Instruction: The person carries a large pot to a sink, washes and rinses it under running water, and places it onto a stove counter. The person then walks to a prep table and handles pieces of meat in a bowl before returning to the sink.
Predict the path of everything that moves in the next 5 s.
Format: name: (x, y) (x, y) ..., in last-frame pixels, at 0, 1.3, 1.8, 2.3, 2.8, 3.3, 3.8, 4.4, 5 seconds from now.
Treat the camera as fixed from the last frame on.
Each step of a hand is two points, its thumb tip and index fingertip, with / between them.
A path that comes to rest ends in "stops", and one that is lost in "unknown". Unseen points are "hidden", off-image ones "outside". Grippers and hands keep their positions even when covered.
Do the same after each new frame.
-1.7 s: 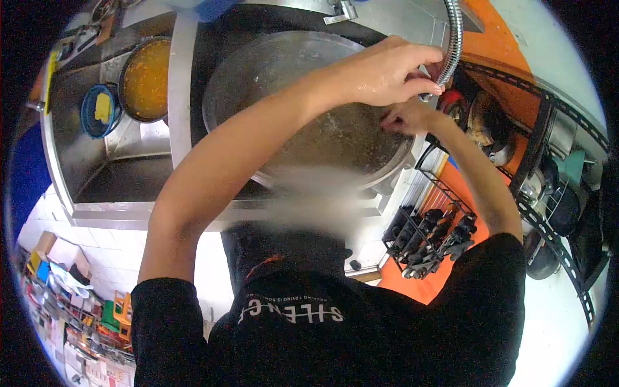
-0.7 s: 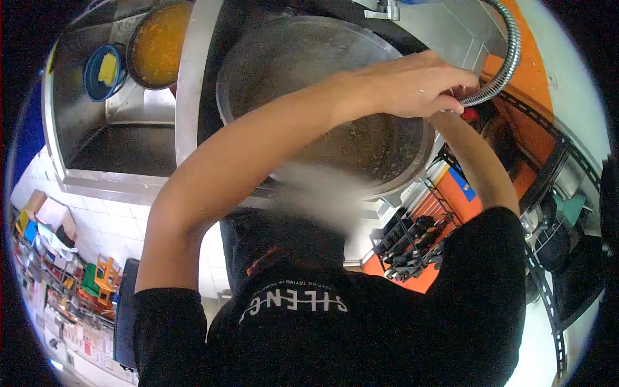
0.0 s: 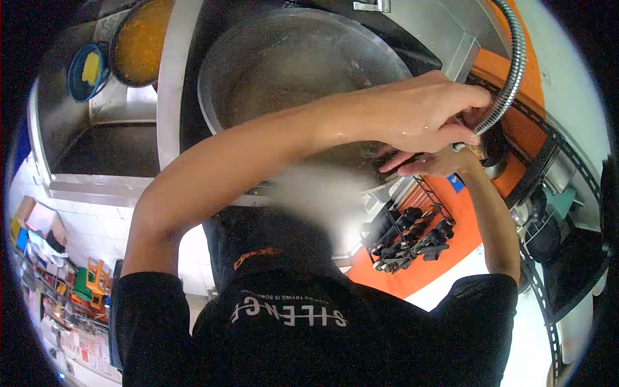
flexible metal faucet hose: (517, 60) (496, 60) (522, 51) (518, 41) (517, 43) (511, 53) (508, 41) (492, 18) (510, 44)
scrub brush: (387, 158) hidden (390, 136) (389, 124) (389, 126) (414, 117) (364, 36) (361, 35) (237, 100)
left hand: (480, 138)/(476, 127) (426, 125)/(431, 111) (469, 124)/(477, 106) (461, 99)/(476, 82) (461, 95)/(478, 79) (479, 112)/(478, 97) (471, 95)/(474, 76) (367, 62)/(382, 40) (195, 107)/(199, 95)
right hand: (401, 175)/(390, 167) (416, 150)/(405, 144) (399, 138)/(389, 134) (399, 129)/(387, 126) (401, 135)/(387, 124) (419, 127)/(419, 112) (366, 48)/(366, 37) (351, 52)/(358, 39) (221, 103)/(225, 93)

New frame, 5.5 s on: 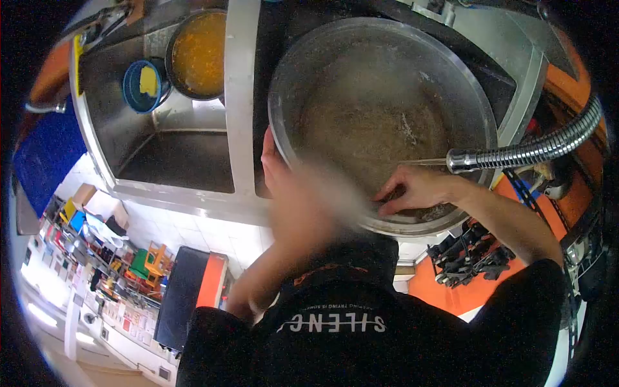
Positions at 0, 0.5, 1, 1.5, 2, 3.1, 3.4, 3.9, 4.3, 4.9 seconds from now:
scrub brush: (391, 195) (393, 207) (436, 209) (455, 196) (459, 124) (396, 128) (403, 108) (384, 79) (365, 54) hidden
left hand: (280, 147)/(273, 129) (257, 162)/(281, 128) (277, 151)/(279, 133) (270, 148)/(278, 132) (269, 142)/(272, 129) (272, 134)/(273, 125) (276, 133)/(277, 122) (275, 130)/(279, 114) stops
right hand: (382, 218)/(377, 203) (376, 228)/(365, 211) (441, 232)/(426, 225) (467, 220)/(452, 213) (466, 121)/(462, 115) (399, 128)/(398, 116) (402, 104)/(407, 99) (298, 125)/(306, 117) (351, 46)/(361, 52) (294, 96)/(306, 89)

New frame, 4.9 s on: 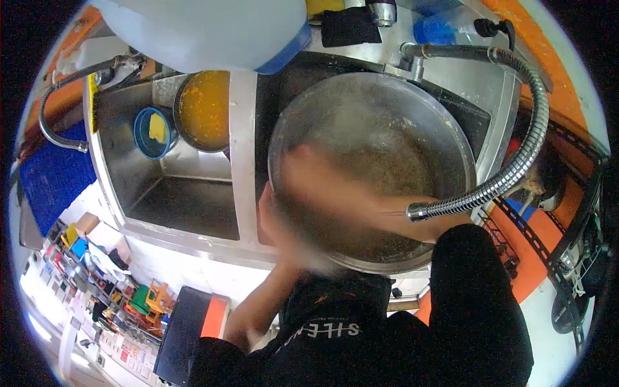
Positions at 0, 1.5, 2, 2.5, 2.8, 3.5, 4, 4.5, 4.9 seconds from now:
scrub brush: hidden (400, 239) (381, 252) (420, 238) (417, 194) (407, 133) (419, 174) (403, 196) (373, 234)
left hand: (273, 193)/(277, 179) (278, 196)/(278, 182) (262, 202)/(276, 180) (277, 193)/(276, 184) (275, 192)/(274, 186) (274, 192)/(270, 187) (272, 191)/(270, 184) (273, 191)/(266, 186) (305, 205)/(289, 183)
right hand: (290, 155)/(299, 148) (397, 251)/(396, 249) (371, 269)/(356, 258) (431, 257)/(422, 254) (378, 247)/(372, 245) (417, 155)/(414, 144) (425, 181)/(423, 175) (441, 182)/(438, 177) (387, 191)/(379, 181)

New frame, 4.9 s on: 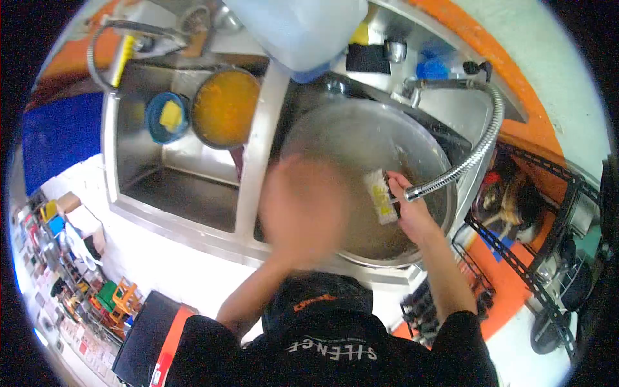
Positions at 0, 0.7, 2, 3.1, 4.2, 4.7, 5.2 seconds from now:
flexible metal faucet hose: (493, 126) (493, 126) (502, 102) (493, 138) (505, 133) (511, 134) (502, 108)
scrub brush: (382, 196) (222, 47) hidden (301, 97) stops
left hand: (321, 184)/(311, 164) (241, 47)/(213, 55) (406, 134)/(410, 120) (290, 221)/(287, 216) (449, 197)/(437, 186) (452, 223)/(452, 198) (445, 155)/(441, 135)
right hand: (384, 188)/(376, 183) (483, 183)/(468, 156) (495, 121)/(490, 137) (475, 155)/(466, 190) (487, 155)/(487, 175) (496, 160)/(492, 177) (481, 134)/(479, 154)

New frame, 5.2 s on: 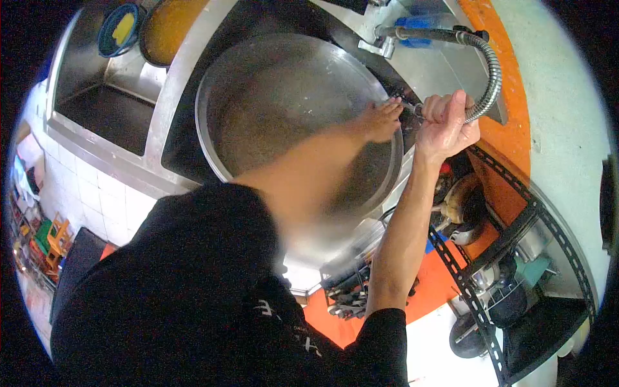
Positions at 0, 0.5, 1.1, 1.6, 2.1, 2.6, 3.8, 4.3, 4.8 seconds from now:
flexible metal faucet hose: (493, 77) (491, 77) (502, 77) (503, 89) (498, 86) (477, 85) (476, 90) (473, 102) (473, 102)
left hand: (401, 121)/(402, 100) (298, 78)/(315, 68) (354, 130)/(358, 116) (351, 148)/(347, 140) (349, 204)/(353, 203) (218, 150)/(232, 146) (312, 196)/(306, 190) (296, 160)/(308, 146) (377, 54)/(378, 43)
right hand: (458, 89)/(449, 113) (448, 82)/(436, 111) (447, 90)/(435, 110) (468, 109)/(458, 139) (459, 108)/(451, 139) (442, 79)/(420, 102) (455, 111)/(431, 143) (325, 162)/(318, 155) (381, 248)/(396, 220)

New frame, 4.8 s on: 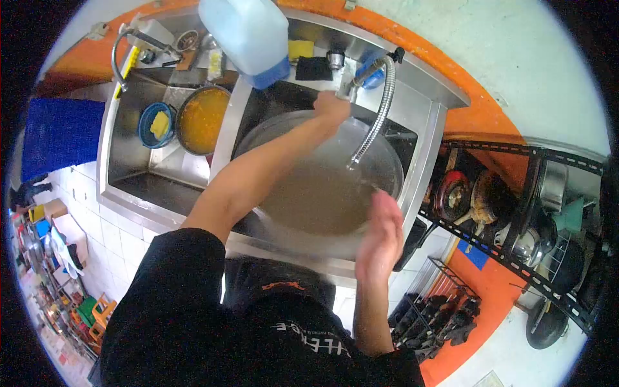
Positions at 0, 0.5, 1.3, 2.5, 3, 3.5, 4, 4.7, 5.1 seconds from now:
large metal pot: (319, 179) (319, 177) (324, 173) (343, 229) (301, 292) (321, 320) (315, 331) (357, 309) (376, 284)
left hand: (345, 104)/(344, 96) (296, 109)/(291, 107) (291, 111)/(286, 113) (302, 133)/(303, 136) (361, 189)/(363, 192) (400, 221)/(401, 225) (376, 192)/(377, 197) (343, 131)/(333, 127) (349, 99)/(343, 104)
right hand: (384, 216)/(390, 197) (389, 224)/(374, 226) (399, 223)/(394, 227) (498, 359)/(481, 359) unknown

